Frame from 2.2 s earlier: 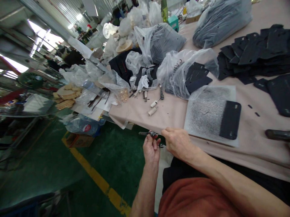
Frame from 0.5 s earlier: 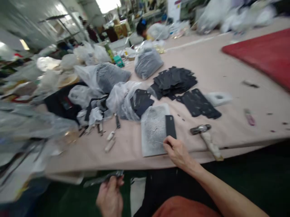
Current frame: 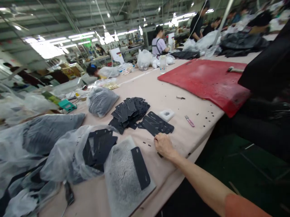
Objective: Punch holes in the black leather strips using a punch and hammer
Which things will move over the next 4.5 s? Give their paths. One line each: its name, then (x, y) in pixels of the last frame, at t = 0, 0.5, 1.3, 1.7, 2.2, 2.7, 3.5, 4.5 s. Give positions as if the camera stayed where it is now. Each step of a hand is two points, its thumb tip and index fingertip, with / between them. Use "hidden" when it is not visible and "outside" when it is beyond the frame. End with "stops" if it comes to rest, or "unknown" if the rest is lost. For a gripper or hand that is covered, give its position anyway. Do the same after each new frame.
steel hole punch: outside (159, 151) (166, 108) (168, 105) (167, 108) (156, 140) (138, 184) (132, 171)
black leather strip: (140, 168) (140, 168) (140, 168) (140, 168) (140, 168) (140, 165) (133, 170) (139, 163)
thin metal needle: (148, 162) (156, 140) stops
right hand: (156, 140)/(156, 142) (157, 157)/(155, 155) (164, 107)/(166, 108) (166, 105)/(167, 106) (166, 108)/(166, 109) (152, 139)/(157, 144) (131, 179)/(139, 179) (149, 181)/(145, 169)

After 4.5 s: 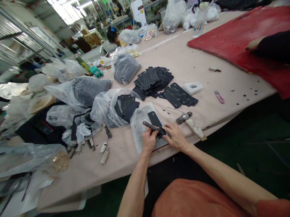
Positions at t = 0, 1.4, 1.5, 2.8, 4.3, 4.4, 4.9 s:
steel hole punch: (152, 127) (159, 127) stops
hammer with wrapped handle: (191, 124) (191, 124) (191, 124) (162, 120) (162, 118) stops
right hand: (164, 136)/(162, 128) (166, 136)/(164, 127) (174, 132)/(173, 124) (177, 130)/(164, 115) (177, 128)/(164, 114) stops

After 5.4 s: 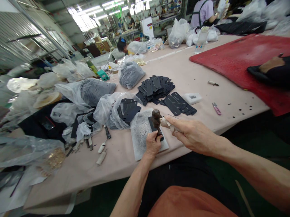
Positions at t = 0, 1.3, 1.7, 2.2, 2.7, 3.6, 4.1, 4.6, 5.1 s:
steel hole punch: (159, 131) (159, 131) (159, 133) (159, 133) (157, 132) (146, 127) (147, 125) stops
hammer with wrapped handle: (163, 121) hidden (169, 123) (162, 126) (194, 122) (202, 128) stops
left hand: (159, 136)/(160, 135) (159, 136)/(160, 135) (159, 136)/(160, 134) (158, 136)/(160, 136) (159, 136)/(160, 134) (153, 130)/(153, 130) stops

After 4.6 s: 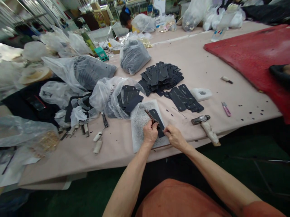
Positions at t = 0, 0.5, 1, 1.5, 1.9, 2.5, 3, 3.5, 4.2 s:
steel hole punch: (151, 117) (150, 118) (154, 121) (156, 124) (155, 126) (153, 130) stops
left hand: (156, 123)/(156, 124) (156, 124)/(157, 123) (160, 128)/(161, 126) (161, 129)/(162, 127) (161, 130)/(162, 128) stops

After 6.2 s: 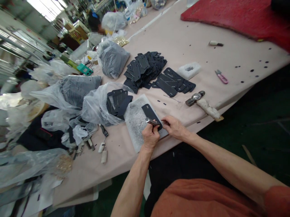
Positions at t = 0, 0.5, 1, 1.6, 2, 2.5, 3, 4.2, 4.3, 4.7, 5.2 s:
steel hole punch: (152, 122) (155, 124) (155, 122) (156, 123) (157, 124) (156, 123) (150, 123) (132, 126) (131, 126) (133, 124) (135, 123)
hammer with wrapped handle: (203, 104) (202, 103) (179, 94) (158, 111) (155, 115) (172, 106) (204, 100) (200, 99) stops
black leather strip: (152, 117) (152, 117) (152, 117) (152, 117) (152, 117) (152, 117) (152, 117) (152, 118) (152, 120) (161, 107) (161, 109)
left hand: (156, 126)/(156, 122) (156, 127)/(157, 125) (156, 127)/(157, 127) (156, 128)/(157, 127) (156, 127)/(157, 128) (156, 127)/(157, 127) (154, 126)/(154, 122) (140, 124)/(142, 125) (139, 124)/(141, 125) (140, 123)/(142, 124) (141, 123)/(143, 125)
right hand: (166, 125)/(163, 121) (200, 110)/(206, 103) (179, 111)/(176, 92) (174, 120)/(150, 107) (174, 120)/(150, 109) (179, 116)/(169, 99) (201, 105)/(202, 97) (162, 128)/(165, 126) (161, 127)/(166, 125) (161, 124)/(158, 120) (153, 117)/(150, 114)

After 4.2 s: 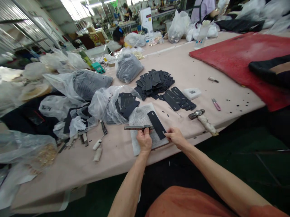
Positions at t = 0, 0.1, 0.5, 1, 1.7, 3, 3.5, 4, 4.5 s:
black leather strip: (157, 125) (158, 126) (171, 115) (170, 116) (170, 111) (170, 98) (181, 95) stops
black leather strip: hidden hidden hidden hidden hidden hidden (169, 98) (171, 100) (159, 131)
right hand: (165, 135)/(167, 134) (166, 134)/(169, 132) (170, 129)/(166, 125) (162, 122)/(160, 119) (161, 119)/(157, 117) (167, 90)/(167, 90) (174, 104)/(175, 100) (175, 102)/(176, 102) (163, 131)/(166, 133)

